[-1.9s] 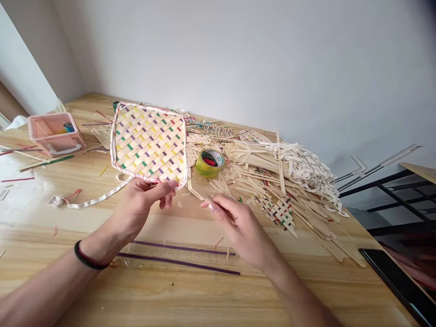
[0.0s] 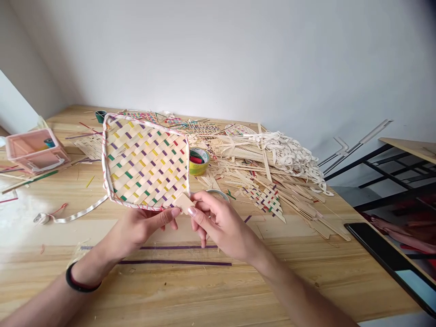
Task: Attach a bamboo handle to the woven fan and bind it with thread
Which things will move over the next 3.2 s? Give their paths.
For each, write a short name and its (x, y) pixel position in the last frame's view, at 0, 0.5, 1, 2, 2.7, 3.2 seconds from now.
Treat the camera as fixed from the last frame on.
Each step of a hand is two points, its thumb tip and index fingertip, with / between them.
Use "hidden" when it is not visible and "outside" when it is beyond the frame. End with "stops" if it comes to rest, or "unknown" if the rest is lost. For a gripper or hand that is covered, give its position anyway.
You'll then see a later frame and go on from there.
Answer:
woven bamboo fan with white trim: (146, 163) (155, 166) (157, 172) (165, 176) (170, 180) (166, 172)
flat bamboo fan handle: (190, 210) (198, 242) (193, 248) (183, 261) (190, 272) (189, 274)
left hand: (185, 209)/(176, 221) (185, 213)/(172, 226) (179, 211)/(170, 223) (184, 224)/(176, 228) (182, 224)/(174, 233) (180, 220)/(170, 225)
right hand: (185, 207)/(188, 214) (179, 215)/(178, 217) unknown

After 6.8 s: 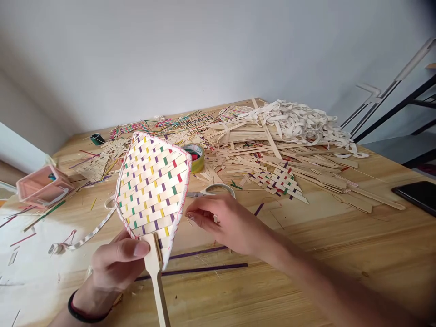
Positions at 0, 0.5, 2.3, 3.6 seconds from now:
woven bamboo fan with white trim: (153, 193) (145, 184) (142, 182) (123, 203)
flat bamboo fan handle: (159, 291) (187, 275) (191, 280) hidden
left hand: (147, 247)/(160, 239) (165, 223)/(162, 218) (163, 220)/(161, 220) (169, 213)/(172, 220)
right hand: (188, 214)/(188, 225) (189, 216)/(192, 230) (187, 208)/(197, 227) (175, 228)/(174, 228)

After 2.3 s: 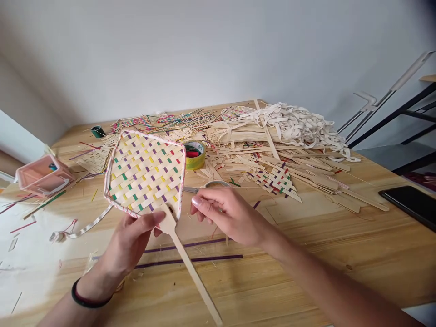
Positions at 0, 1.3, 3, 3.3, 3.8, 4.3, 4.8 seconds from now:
woven bamboo fan with white trim: (146, 174) (126, 195) (161, 184) (193, 148) (221, 133) (222, 134) (253, 113)
flat bamboo fan handle: (191, 267) hidden (198, 275) (212, 224) (226, 199) (240, 199) (264, 182)
left hand: (166, 212)/(163, 212) (171, 205)/(173, 212) (185, 219)/(182, 238) (190, 221)/(185, 235) (189, 222)/(186, 242) (180, 213)/(180, 237) (175, 209)/(175, 232)
right hand: (189, 201)/(197, 220) (176, 219)/(176, 220) (185, 216)/(191, 217) (204, 182)/(203, 179) (224, 160)/(235, 162) (234, 154)/(242, 158) (265, 129)/(263, 150)

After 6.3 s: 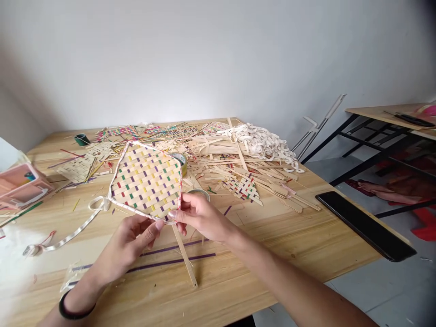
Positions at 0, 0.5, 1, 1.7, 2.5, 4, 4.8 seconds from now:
woven bamboo fan with white trim: (146, 181) (145, 184) (146, 183) (140, 185) (130, 184) (132, 180) (137, 184)
flat bamboo fan handle: (185, 253) (182, 261) (182, 260) (182, 261) (194, 236) (168, 236) (166, 229)
left hand: (165, 220)/(154, 241) (159, 219)/(152, 237) (160, 220)/(153, 235) (163, 224)/(155, 236) (154, 214)/(149, 228) (149, 206)/(137, 225) (146, 202)/(137, 221)
right hand: (164, 216)/(173, 216) (167, 212)/(172, 222) (167, 212)/(173, 223) (162, 223)/(171, 226) (169, 223)/(174, 223) (219, 198)/(214, 202) (247, 239)/(231, 226)

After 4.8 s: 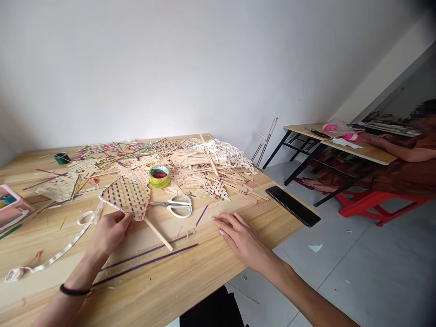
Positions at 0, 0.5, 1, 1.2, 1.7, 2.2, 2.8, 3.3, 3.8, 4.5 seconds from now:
sewing needle: hidden hidden hidden hidden (160, 238) (156, 228) (157, 228) (156, 227) (155, 224) (149, 219)
left hand: (138, 210)/(130, 229) (141, 209)/(134, 233) (148, 213)/(143, 231) (160, 227)/(158, 244) (163, 238)/(159, 247) (157, 231)/(153, 238) (156, 229)/(153, 238) (156, 227)/(151, 237) (155, 226)/(150, 236) (150, 219)/(149, 229)
right hand: (222, 229)/(210, 222) (232, 269)/(224, 248) (244, 262)/(231, 267) (191, 246)/(187, 256) (162, 232)/(163, 241) (158, 169)/(159, 164) stops

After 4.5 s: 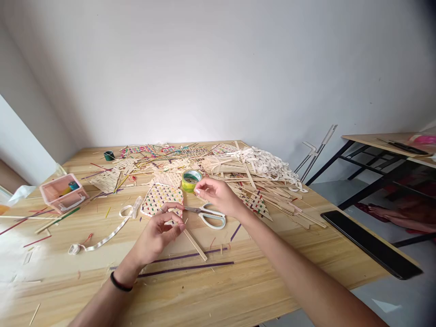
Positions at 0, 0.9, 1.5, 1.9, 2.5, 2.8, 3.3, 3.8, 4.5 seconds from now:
sewing needle: (185, 223) (195, 231) (186, 226) (183, 222) (178, 221) (174, 218) (167, 213) (196, 242) (186, 227)
thin red thread: (195, 192) (198, 224) (237, 189) (230, 184) (241, 175) (254, 168) (233, 180) (198, 235) (198, 220)
left hand: (187, 223)/(184, 232) (196, 234)/(192, 243) (187, 227)/(184, 238) (184, 223)/(180, 233) (182, 221)/(176, 231) (179, 218)/(172, 228) (171, 210)/(166, 219) (199, 243)/(192, 253) (186, 230)/(182, 242)
right hand: (194, 191)/(195, 192) (198, 223)/(199, 227) (239, 186)/(237, 183) (241, 189)/(237, 180) (243, 178)/(244, 172) (260, 168)/(261, 168) (246, 182)/(242, 177) (214, 224)/(203, 227) (210, 203)/(206, 215)

